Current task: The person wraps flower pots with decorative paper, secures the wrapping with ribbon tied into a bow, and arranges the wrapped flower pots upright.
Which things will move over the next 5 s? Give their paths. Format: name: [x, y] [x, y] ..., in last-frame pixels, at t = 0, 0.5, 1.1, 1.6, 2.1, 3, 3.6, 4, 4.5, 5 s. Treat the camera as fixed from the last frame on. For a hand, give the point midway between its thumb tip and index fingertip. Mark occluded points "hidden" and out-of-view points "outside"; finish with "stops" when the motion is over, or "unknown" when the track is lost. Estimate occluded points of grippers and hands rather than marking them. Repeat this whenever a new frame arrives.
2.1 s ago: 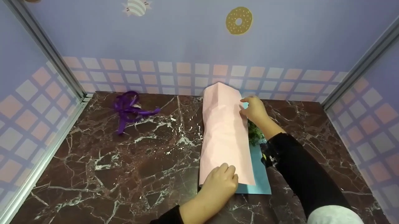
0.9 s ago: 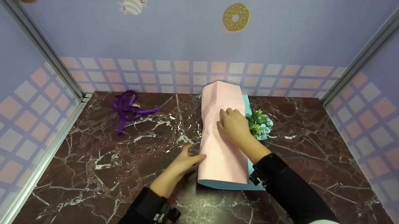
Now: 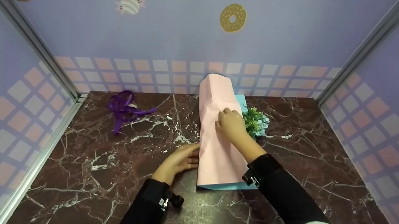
pink and blue wrapping paper: [221, 135] [221, 135] [223, 131] [227, 127] [229, 126] [226, 122] [226, 125] [224, 129] [222, 132] [222, 132]
pot of blue flowers with green leaves: [255, 123] [255, 123] [253, 116] [244, 107] [242, 105] [242, 104] [229, 101] [220, 102] [216, 104] [216, 103]
left hand: [197, 144] [206, 164] [230, 176] [256, 171] unknown
right hand: [218, 118] [219, 119] [221, 116] [222, 119] [223, 120] [222, 120] [220, 118] [217, 121] [213, 125] [212, 121]

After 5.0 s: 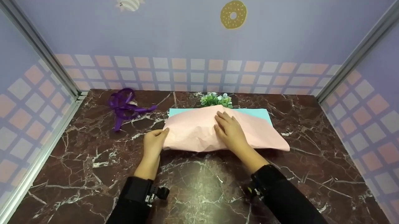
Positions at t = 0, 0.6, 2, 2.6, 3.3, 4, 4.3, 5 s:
left hand: [167, 128] [166, 130] [167, 131] [166, 129] [169, 131] [170, 137] [170, 140] [169, 140]

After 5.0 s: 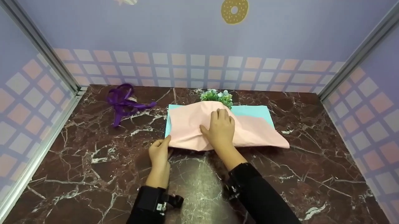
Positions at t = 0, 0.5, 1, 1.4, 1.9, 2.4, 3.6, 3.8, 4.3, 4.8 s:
pink and blue wrapping paper: [223, 126] [222, 126] [223, 125] [223, 126] [224, 126] [228, 126] [232, 122] stops
left hand: [168, 137] [179, 131] [196, 127] [189, 131] [191, 128] [200, 125] [221, 120] [223, 122] [224, 121] [223, 114]
right hand: [206, 118] [206, 119] [207, 120] [206, 120] [208, 119] [210, 118] [217, 111] [214, 114] [228, 117] [234, 116]

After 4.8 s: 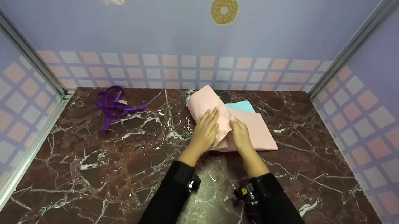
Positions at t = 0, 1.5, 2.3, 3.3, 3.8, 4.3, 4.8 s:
left hand: [215, 115] [222, 117] [225, 117] [223, 117] [225, 117] [223, 117] [219, 109]
right hand: [227, 117] [229, 130] [233, 129] [265, 136] [247, 136] [247, 135] [258, 136]

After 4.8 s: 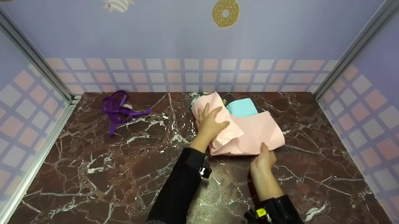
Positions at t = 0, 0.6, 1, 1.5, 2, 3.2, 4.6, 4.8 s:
pink and blue wrapping paper: [236, 128] [234, 128] [236, 128] [237, 127] [237, 128] [237, 128] [231, 123] [228, 123]
pot of blue flowers with green leaves: [195, 101] [198, 99] [202, 97] stops
left hand: [222, 112] [229, 115] [232, 113] [238, 119] [239, 126] [239, 125] [240, 117] [237, 113]
right hand: [262, 138] [235, 120] [232, 123] [233, 126] [240, 130] [270, 138] [249, 131] [243, 131]

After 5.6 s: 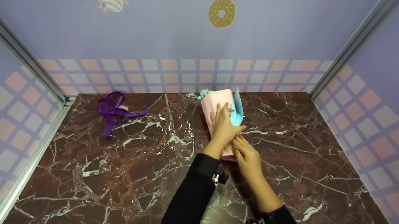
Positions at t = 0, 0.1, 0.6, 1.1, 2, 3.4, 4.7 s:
pink and blue wrapping paper: [223, 124] [224, 124] [224, 124] [224, 124] [226, 124] [221, 126] [210, 131]
pot of blue flowers with green leaves: [204, 95] [204, 94] [207, 93] [207, 93] [211, 92] [199, 98] [195, 100]
left hand: [236, 114] [237, 118] [232, 117] [230, 114] [227, 109] [208, 109] [196, 120]
right hand: [232, 140] [232, 141] [230, 142] [227, 145] [224, 158] [220, 120] [209, 125]

